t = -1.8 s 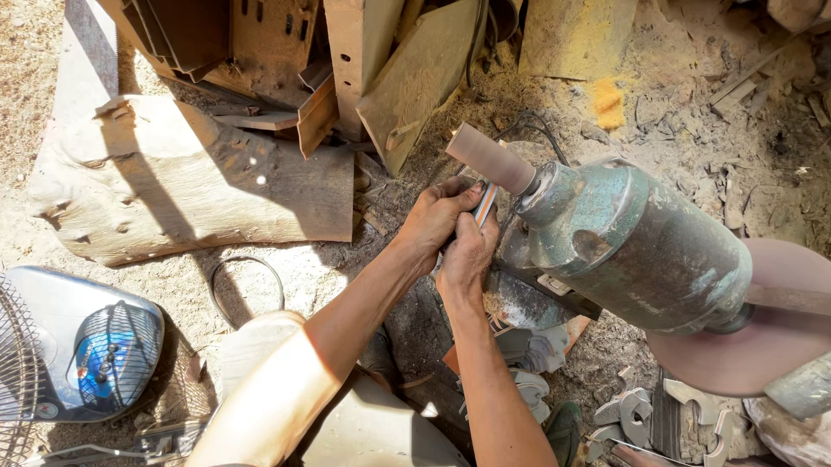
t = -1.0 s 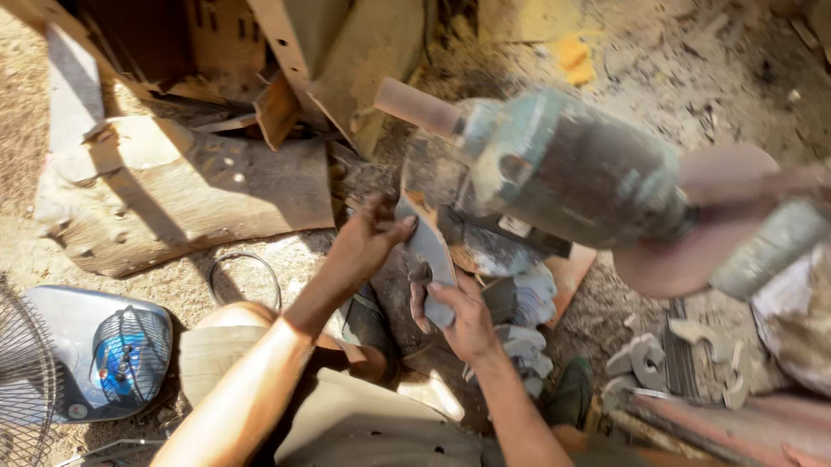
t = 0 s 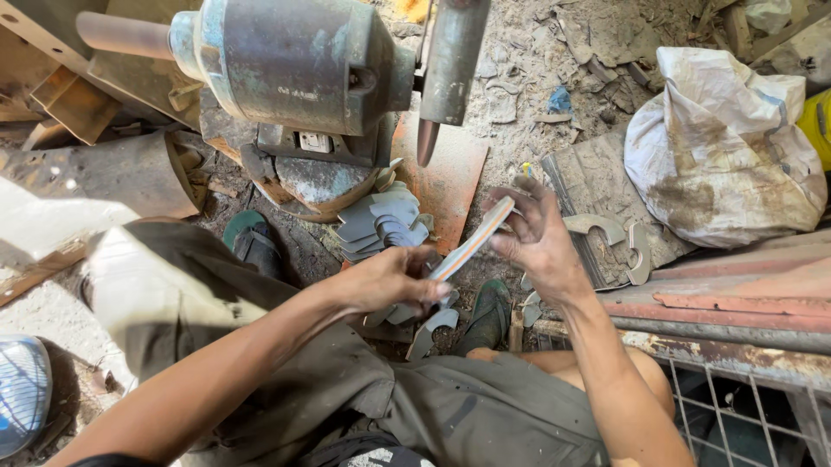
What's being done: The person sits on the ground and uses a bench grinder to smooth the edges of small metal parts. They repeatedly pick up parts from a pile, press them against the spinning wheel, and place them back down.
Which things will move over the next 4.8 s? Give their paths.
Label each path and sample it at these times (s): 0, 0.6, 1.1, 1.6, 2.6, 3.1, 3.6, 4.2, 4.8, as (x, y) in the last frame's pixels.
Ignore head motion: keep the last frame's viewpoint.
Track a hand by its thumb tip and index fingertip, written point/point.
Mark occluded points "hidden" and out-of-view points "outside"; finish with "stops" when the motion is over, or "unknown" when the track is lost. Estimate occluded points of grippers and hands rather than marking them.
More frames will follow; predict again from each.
curved gray part with orange-striped edge: (473, 241) (462, 194) (452, 196) (451, 198) (460, 202) (450, 198) (448, 209) (451, 212) (443, 212)
left hand: (446, 293)/(440, 285) (460, 228)/(443, 213) (459, 206)/(444, 203) (458, 208)/(438, 202) (467, 226)/(439, 214) (460, 203)/(438, 201) (450, 237)/(434, 221) (450, 247)/(432, 231) (452, 233)/(430, 220)
right hand: (496, 247)/(517, 188) (475, 178)/(480, 146) (474, 168)/(468, 154) (469, 170)/(466, 154) (475, 185)/(475, 153) (476, 171)/(473, 157) (455, 197)/(457, 167) (461, 201)/(465, 167) (456, 195)/(460, 162)

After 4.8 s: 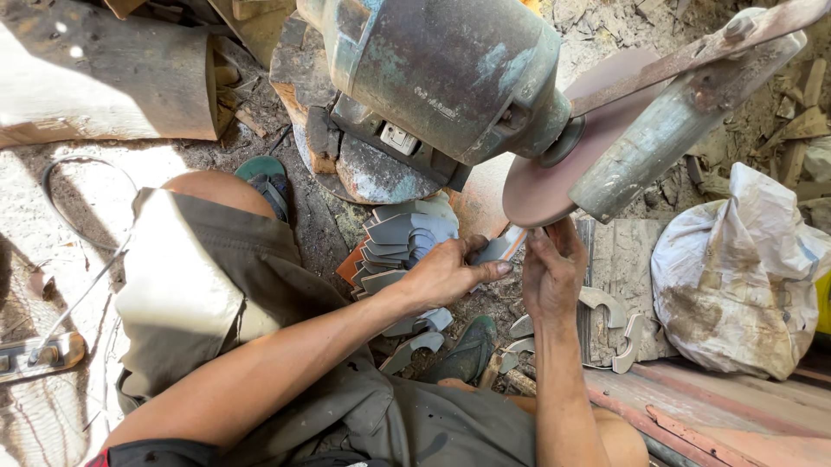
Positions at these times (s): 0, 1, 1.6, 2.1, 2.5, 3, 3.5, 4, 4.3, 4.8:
curved gray part with orange-striped edge: (506, 243) (517, 277) (530, 236) (526, 239) (525, 237) (527, 235) (494, 249) (519, 239) (504, 244) (494, 251)
left hand: (511, 271)/(481, 240) (488, 267)/(493, 272) (534, 269)/(513, 239) (540, 283)/(500, 232) (536, 255)/(513, 230) (532, 256)/(514, 240) (497, 284)/(485, 272) (527, 264)/(510, 249) (509, 276)/(493, 258) (499, 289)/(488, 275)
right hand: (534, 235)/(545, 198) (557, 271)/(567, 245) (561, 223)/(579, 193) (557, 228)/(576, 199) (558, 213)/(561, 199) (556, 217)/(559, 197) (510, 245)/(509, 225) (554, 219)/(566, 189) (529, 229)/(542, 196) (519, 238)/(523, 213)

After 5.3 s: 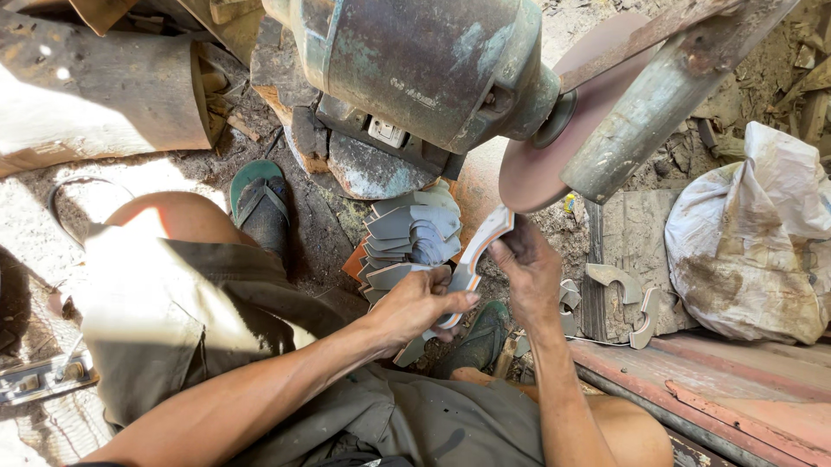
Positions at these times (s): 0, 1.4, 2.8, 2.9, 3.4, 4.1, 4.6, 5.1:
curved gray part with orange-striped edge: (473, 254) (563, 280) hidden hidden hidden hidden hidden hidden
curved gray part with orange-striped edge: hidden hidden (524, 268) (524, 266) (509, 231) (495, 227) (497, 227) (488, 253)
left hand: (477, 295)/(456, 277) (382, 269)/(390, 247) (499, 316)/(480, 254) (502, 313)/(484, 260) (496, 275)/(474, 236) (500, 248)/(469, 217) (502, 245)/(474, 220) (477, 305)/(457, 265)
right hand: (493, 246)/(506, 213) (539, 291)/(547, 291) (550, 265)/(530, 254) (543, 271)/(525, 253) (537, 224)/(542, 182) (536, 202)/(533, 185) (535, 204)/(534, 182) (504, 253)/(511, 210)

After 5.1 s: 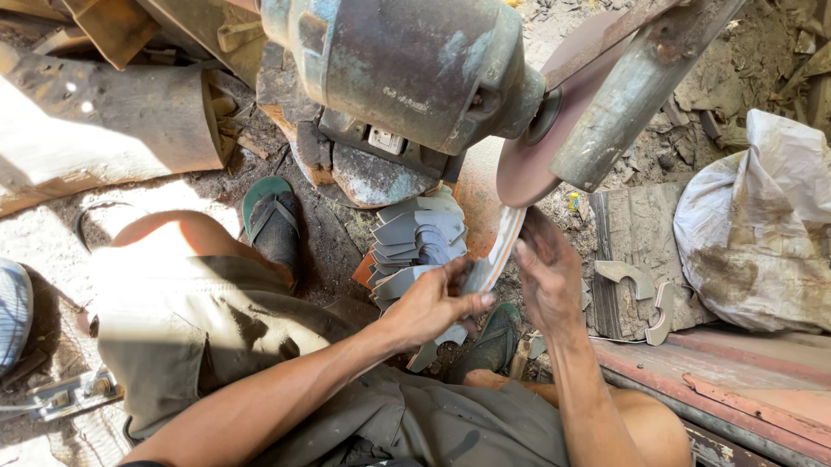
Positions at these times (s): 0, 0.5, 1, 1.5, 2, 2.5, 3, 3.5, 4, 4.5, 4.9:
curved gray part with orange-striped edge: (501, 249) (504, 245) (514, 241) (506, 222) (501, 245) (504, 252) (495, 258) (494, 245) (511, 260) (523, 223) (516, 224)
left hand: (493, 301)/(471, 263) (499, 284)/(488, 251) (511, 276)/(494, 259) (519, 234)/(493, 217) (492, 286)/(476, 252) (489, 302)/(473, 256) (471, 315)/(460, 268) (480, 287)/(467, 251) (472, 250)/(479, 255) (523, 263)/(502, 234) (521, 246)/(507, 223)
right hand: (517, 248)/(521, 206) (527, 232)/(533, 189) (537, 232)/(541, 195) (548, 198)/(551, 173) (516, 242)/(528, 200) (522, 262)/(536, 209) (506, 270)/(523, 221) (508, 245)/(525, 203) (546, 253)/(552, 228) (541, 215)/(561, 174) (541, 202)/(552, 171)

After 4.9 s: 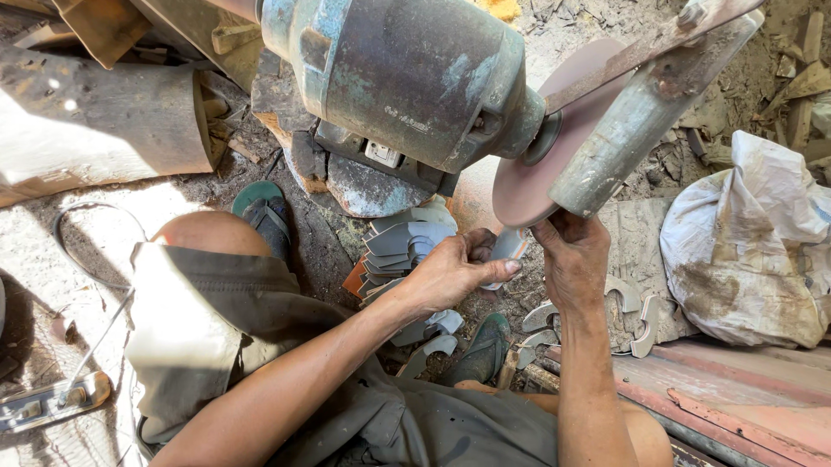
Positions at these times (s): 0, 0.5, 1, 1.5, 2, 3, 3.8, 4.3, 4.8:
curved gray part with orange-striped edge: (510, 243) (505, 248) (470, 264) (509, 248) (468, 268) (482, 257) (482, 262) (471, 262) (473, 272)
left hand: (516, 266)/(500, 241) (512, 271)/(496, 249) (471, 305)/(458, 292) (517, 270)/(496, 242) (472, 308)/(463, 298) (487, 286)/(470, 269) (484, 301)/(471, 278) (468, 315)/(446, 287) (470, 320)/(460, 297)
right hand: (536, 223)/(548, 193) (530, 227)/(541, 195) (481, 266)/(489, 240) (540, 219)/(551, 187) (485, 263)/(493, 231) (509, 233)/(519, 207) (510, 241)/(524, 211) (502, 257)/(519, 223) (499, 262)/(514, 228)

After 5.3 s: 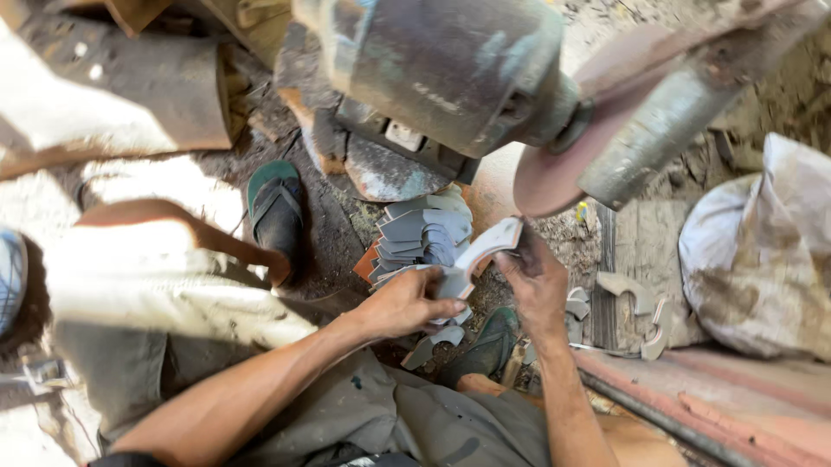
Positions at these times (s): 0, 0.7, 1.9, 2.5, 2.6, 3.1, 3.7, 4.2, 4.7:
curved gray part with orange-striped edge: (473, 257) (569, 305) hidden hidden hidden hidden hidden hidden hidden
curved gray part with orange-striped edge: hidden hidden (532, 260) (519, 228) (518, 228) (515, 230) (511, 242) (508, 266) (505, 263)
left hand: (461, 306)/(449, 278) (395, 270)/(413, 244) (508, 307)/(500, 265) (523, 249)/(497, 228) (525, 245)/(502, 228) (526, 239)/(502, 224) (510, 270)/(496, 249) (488, 318)/(472, 288) (491, 311)/(474, 270)
right hand: (499, 257)/(519, 220) (543, 313)/(564, 308) (555, 276)/(569, 235) (556, 219)/(562, 184) (555, 214)/(557, 188) (559, 204)/(555, 190) (534, 230)/(542, 188) (520, 282)/(536, 228) (520, 269)/(539, 220)

